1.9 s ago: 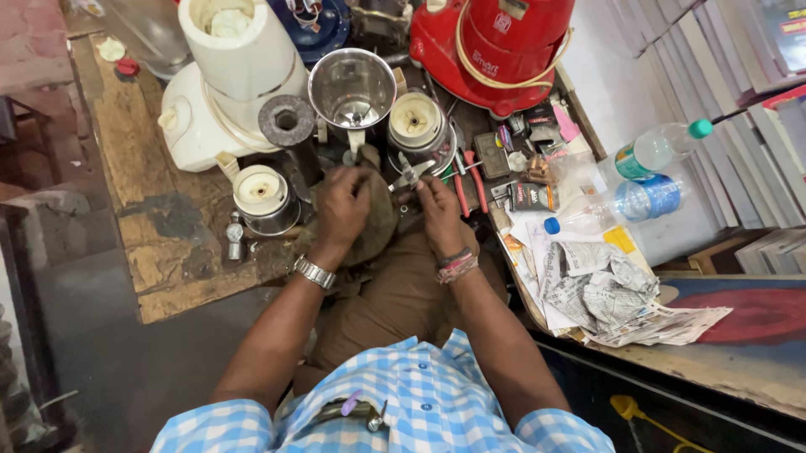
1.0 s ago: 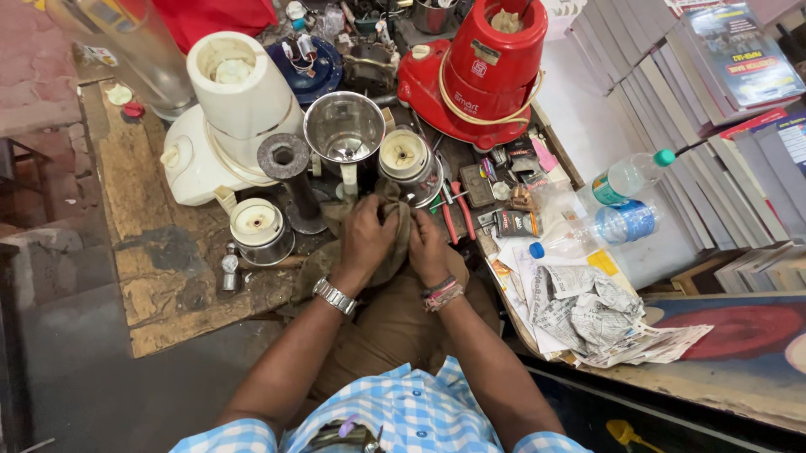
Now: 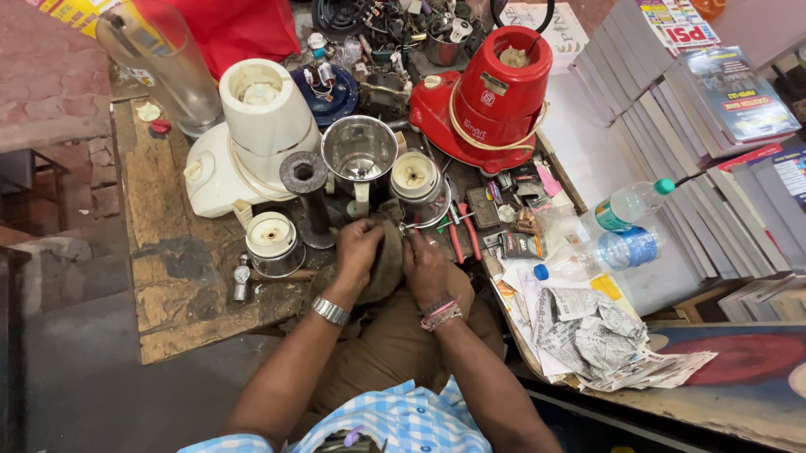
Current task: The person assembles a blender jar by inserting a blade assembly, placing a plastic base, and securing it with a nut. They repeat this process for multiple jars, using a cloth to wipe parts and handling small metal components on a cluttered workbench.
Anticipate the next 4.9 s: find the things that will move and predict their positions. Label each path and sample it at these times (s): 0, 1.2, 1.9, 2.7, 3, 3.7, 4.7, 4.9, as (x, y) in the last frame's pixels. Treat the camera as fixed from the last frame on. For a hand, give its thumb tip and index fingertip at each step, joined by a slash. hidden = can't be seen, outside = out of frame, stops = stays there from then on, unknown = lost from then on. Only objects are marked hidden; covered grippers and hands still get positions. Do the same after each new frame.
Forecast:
olive-brown cloth: (382, 258) (352, 260) (384, 238) (378, 248) (379, 261) (378, 250) (338, 260) (343, 255)
metal blade assembly with shaft: (407, 228) hidden (425, 225) (416, 225) (419, 231) hidden hidden hidden
left hand: (383, 225)/(389, 224) (405, 256)/(413, 243) (404, 231)/(412, 209) (378, 211)/(379, 189) (406, 226)/(418, 203) (385, 227)/(390, 210) (398, 250)/(405, 221) (400, 251)/(408, 221)

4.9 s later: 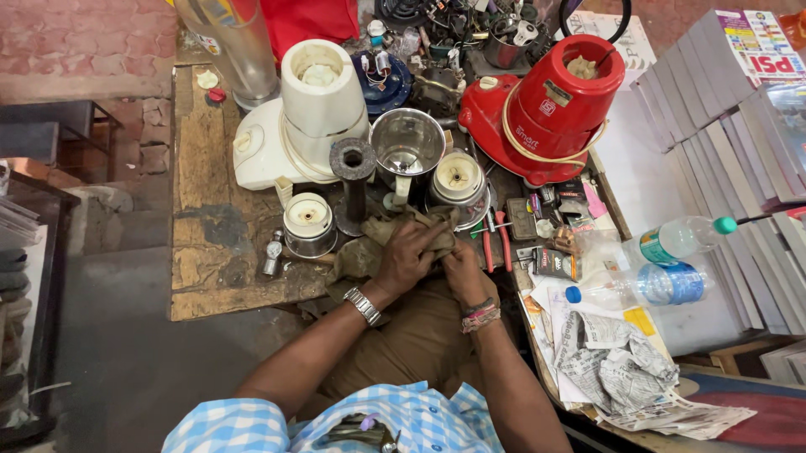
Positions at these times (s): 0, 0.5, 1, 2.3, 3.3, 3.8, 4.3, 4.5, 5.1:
olive-brown cloth: (374, 245) (409, 247) (157, 226) (234, 198) stops
metal blade assembly with shaft: hidden (455, 227) (453, 226) (430, 237) (406, 231) (383, 215) (362, 219) (354, 221) (382, 233)
steel jar with open shaft hole: (460, 189) (460, 189) (460, 189) (460, 189) (484, 178) (498, 205) (520, 192) (499, 194) (463, 183)
left hand: (430, 250)/(443, 221) (411, 230)/(417, 218) (51, 181)/(38, 149) (416, 240)/(426, 228) (386, 222)/(391, 213) (368, 226)/(371, 214) (349, 227)/(352, 217) (342, 228)/(343, 219) (369, 240)/(372, 231)
right hand: (439, 247)/(431, 239) (456, 233)/(445, 238) (452, 237)/(442, 240) (430, 249)/(429, 244) (483, 176)/(519, 150) (552, 214)/(527, 197) (574, 194)/(568, 182) (504, 190)/(551, 164) (434, 237)/(431, 233)

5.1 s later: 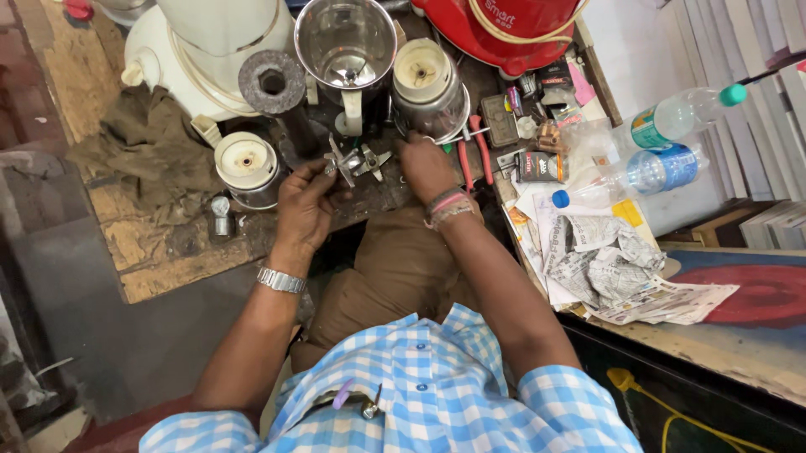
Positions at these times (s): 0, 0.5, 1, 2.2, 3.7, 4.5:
metal blade assembly with shaft: (343, 162) (337, 159) (343, 158) (350, 156) (374, 159) (369, 159)
left hand: (329, 173)/(331, 163) (325, 171)/(327, 160) (330, 167)/(332, 156) (336, 162)/(340, 152) (363, 153)/(368, 154) (352, 158)/(361, 155)
right hand: (404, 155)/(400, 151) (395, 147)/(395, 138) (410, 129)/(398, 126) (387, 147)/(388, 137) (381, 163)/(380, 141) (390, 148)/(384, 140)

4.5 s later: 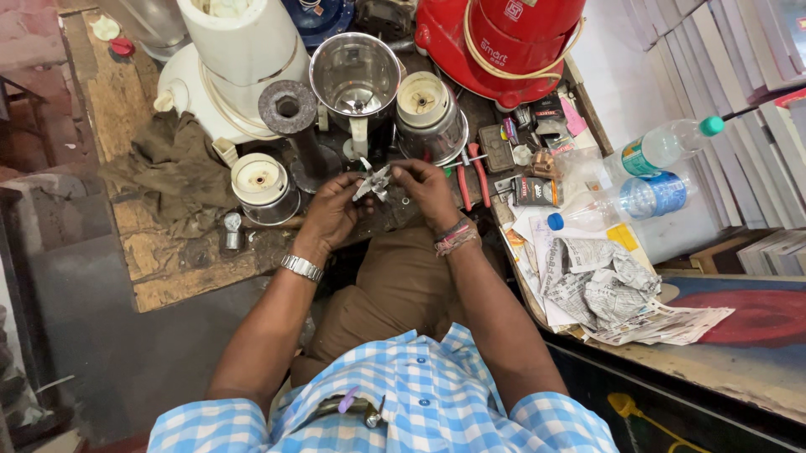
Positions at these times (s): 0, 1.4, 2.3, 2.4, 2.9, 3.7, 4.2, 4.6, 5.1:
metal blade assembly with shaft: (374, 182) (382, 176) (443, 144) (444, 143) (435, 147) hidden hidden hidden (429, 171)
steel jar with open shaft hole: (428, 115) (465, 109) (449, 151) (446, 152) (437, 162) (417, 170) (386, 193) (400, 183) (440, 180)
left hand: (359, 181)/(367, 178) (369, 179)/(373, 169) (443, 154)/(437, 141) (440, 156)/(435, 148) (430, 163)/(428, 161) (426, 177)/(426, 161) (418, 212)/(415, 154) (422, 203)/(421, 175) (348, 140)/(338, 128)
right hand: (394, 172)/(389, 165) (477, 98)/(523, 63) (501, 114)/(467, 110) (498, 115)/(467, 108) (490, 123)/(455, 119) (474, 132)/(445, 128) (410, 215)/(448, 116) (461, 164)/(458, 131) (463, 151)/(420, 140)

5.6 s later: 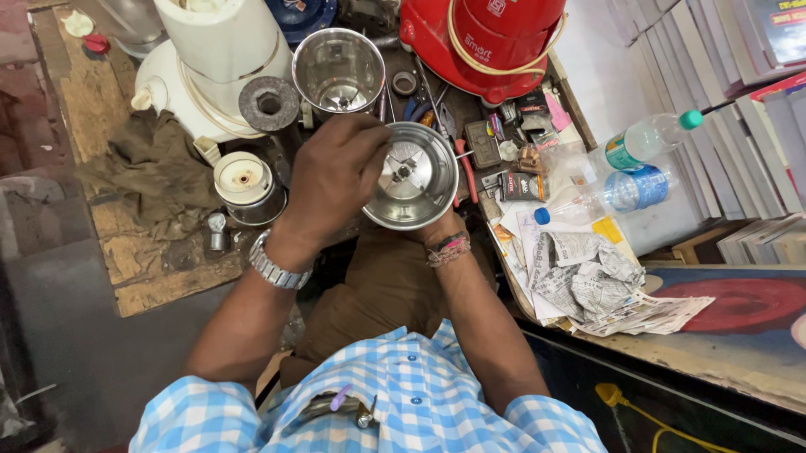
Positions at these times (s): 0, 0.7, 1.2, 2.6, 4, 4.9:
metal blade assembly with shaft: (403, 170) hidden hidden (344, 210) hidden hidden
steel jar with open shaft hole: (408, 176) (381, 189) (370, 205) (430, 114) (417, 112) (417, 112)
left hand: (386, 149)/(388, 132) (400, 190)/(404, 179) (398, 193)/(406, 178) (351, 214)/(340, 201) (362, 199)/(353, 185) (371, 145)/(337, 96)
right hand: (417, 153)/(396, 139) (434, 161)/(404, 150) (388, 224)/(424, 130) (424, 120)/(445, 73) (401, 176)/(404, 166) (391, 180)/(384, 166)

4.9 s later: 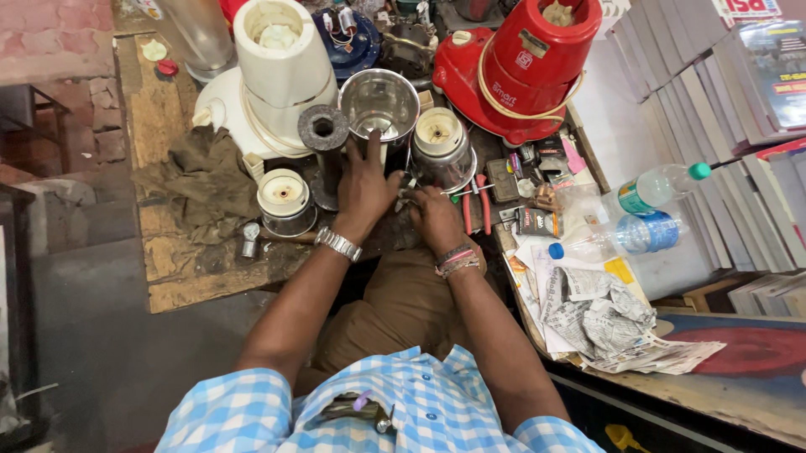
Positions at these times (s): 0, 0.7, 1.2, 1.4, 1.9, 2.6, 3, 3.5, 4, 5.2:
steel jar with white coupler: (378, 108) (380, 137) (414, 147) (418, 158) (416, 183) (411, 189) (423, 189) (391, 221) stops
left hand: (399, 172)/(373, 127) (385, 184)/(375, 172) (396, 195)/(391, 179) (389, 206)/(390, 191) (374, 210)/(391, 212) (369, 214)/(386, 218) (369, 215)/(400, 221) (385, 195)/(419, 200) (387, 189)/(422, 191) (393, 192)/(426, 187)
right hand: (413, 207)/(408, 193) (410, 206)/(407, 196) (412, 208)/(417, 199) (412, 197)/(416, 182) (432, 212)/(468, 180) (416, 215)/(451, 200) (420, 212)/(474, 158) (406, 229)/(449, 168) stops

